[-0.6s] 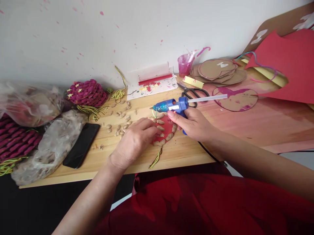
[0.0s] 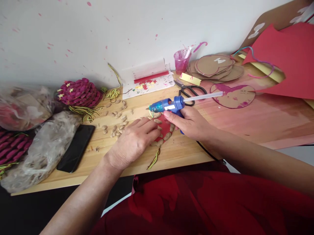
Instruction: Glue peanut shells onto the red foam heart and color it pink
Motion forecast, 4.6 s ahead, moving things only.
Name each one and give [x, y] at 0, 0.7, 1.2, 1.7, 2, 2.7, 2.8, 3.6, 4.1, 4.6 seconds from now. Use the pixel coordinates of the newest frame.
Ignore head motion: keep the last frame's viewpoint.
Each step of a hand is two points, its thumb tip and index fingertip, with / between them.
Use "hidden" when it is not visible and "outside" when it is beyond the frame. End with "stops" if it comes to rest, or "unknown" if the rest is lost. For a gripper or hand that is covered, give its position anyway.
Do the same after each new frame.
peanut shell: hidden hidden hidden hidden hidden hidden hidden [152, 136] [151, 136] [138, 130]
left hand: [156, 135]/[163, 134] [158, 136]/[164, 136] [157, 137]/[165, 140] [155, 135]/[164, 131] [153, 135]/[158, 133] [159, 138]/[165, 140] [160, 138]/[165, 139] [149, 137]/[150, 135] [149, 137]/[149, 140] [144, 131]/[140, 134]

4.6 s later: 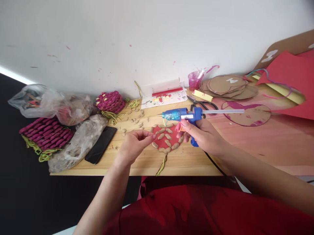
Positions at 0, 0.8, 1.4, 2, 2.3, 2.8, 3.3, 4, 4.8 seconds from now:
blue hot glue gun: [185, 115] [183, 122] [182, 123] [182, 123] [182, 123] [181, 123] [180, 123] [179, 129] [179, 128]
peanut shell: [153, 135] [151, 129] [151, 130] [151, 130] [150, 131] [150, 131] [149, 131] [148, 128] [147, 128]
left hand: [157, 136]/[154, 139] [149, 129]/[147, 135] [150, 131]/[148, 136] [150, 131]/[149, 136] [149, 132]/[148, 137] [149, 131]/[147, 137] [149, 132]/[146, 138] [147, 129]/[143, 136] [146, 130]/[142, 136]
right hand: [179, 120]/[179, 130] [178, 129]/[181, 140] [178, 130]/[184, 142] [178, 129]/[182, 141] [178, 129]/[181, 141] [177, 129]/[184, 142] [177, 129]/[182, 142] [175, 136]/[181, 146] [175, 135]/[182, 145]

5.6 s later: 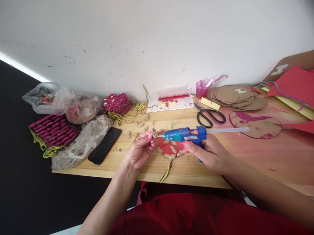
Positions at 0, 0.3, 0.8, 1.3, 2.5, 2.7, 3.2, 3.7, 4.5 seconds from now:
blue hot glue gun: [188, 134] [189, 133] [195, 124] [190, 126] [189, 127] stops
peanut shell: [155, 133] [155, 133] [161, 141] [168, 148] stops
left hand: [155, 136]/[150, 141] [155, 135]/[151, 141] [163, 142]/[161, 142] [168, 151]/[167, 152] [167, 149]/[170, 147] [168, 149]/[171, 149] [168, 148]/[169, 149] stops
right hand: [184, 142]/[187, 152] [184, 141]/[188, 151] [190, 128]/[187, 139] [185, 131]/[190, 141] [183, 132]/[195, 143] [183, 132]/[195, 143] stops

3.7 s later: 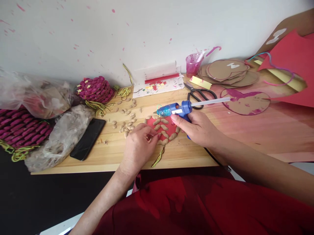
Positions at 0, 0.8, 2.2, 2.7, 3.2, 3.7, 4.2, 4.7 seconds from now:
blue hot glue gun: [177, 110] [176, 110] [177, 110] [177, 110] [179, 106] [182, 102] [186, 97] [185, 96]
left hand: [156, 134]/[157, 136] [156, 133]/[158, 136] [157, 148]/[169, 134] [160, 146]/[171, 135] [159, 149]/[167, 134] [162, 147]/[167, 138] [165, 137]/[165, 138] [166, 132]/[167, 127]
right hand: [172, 116]/[182, 126] [171, 116]/[182, 126] [170, 116]/[178, 126] [170, 116]/[179, 126] [173, 109]/[174, 121] [175, 105]/[175, 116] [180, 99]/[177, 109] [180, 99]/[178, 111]

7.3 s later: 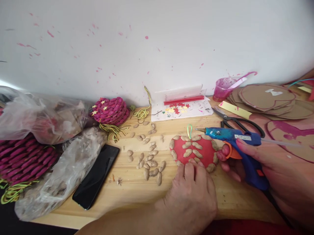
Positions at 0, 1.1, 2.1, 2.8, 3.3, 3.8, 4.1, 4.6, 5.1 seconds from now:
right hand: [234, 141]/[230, 148] [233, 141]/[231, 144] [228, 139]/[225, 147] [233, 140]/[227, 152] [234, 142]/[231, 157] [233, 144]/[231, 158] [233, 143]/[229, 156] [231, 145]/[228, 154] [235, 143]/[230, 146]

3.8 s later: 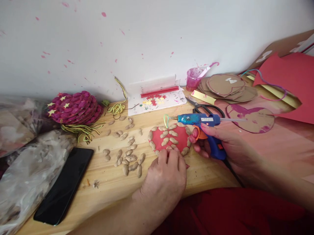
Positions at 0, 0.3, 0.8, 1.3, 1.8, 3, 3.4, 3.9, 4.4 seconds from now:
blue hot glue gun: [202, 120] [201, 120] [199, 121] [202, 118] [206, 112] [210, 116] [210, 117] [203, 119] [205, 119]
peanut shell: [169, 148] [168, 149] [168, 148] hidden hidden [172, 154] stops
left hand: [180, 162]/[178, 148] [180, 162]/[177, 149] [182, 164]/[177, 154] [181, 162]/[176, 154] [178, 160]/[177, 155] [163, 144]/[167, 145] [164, 144]/[165, 143] [146, 185]/[144, 188] [136, 176]/[144, 162]
right hand: [199, 126]/[198, 139] [199, 125]/[197, 138] [197, 128]/[196, 136] [200, 125]/[197, 129] [205, 115]/[200, 124] [204, 118]/[198, 125] [204, 121]/[201, 129] [191, 127]/[193, 132] [193, 126]/[195, 134]

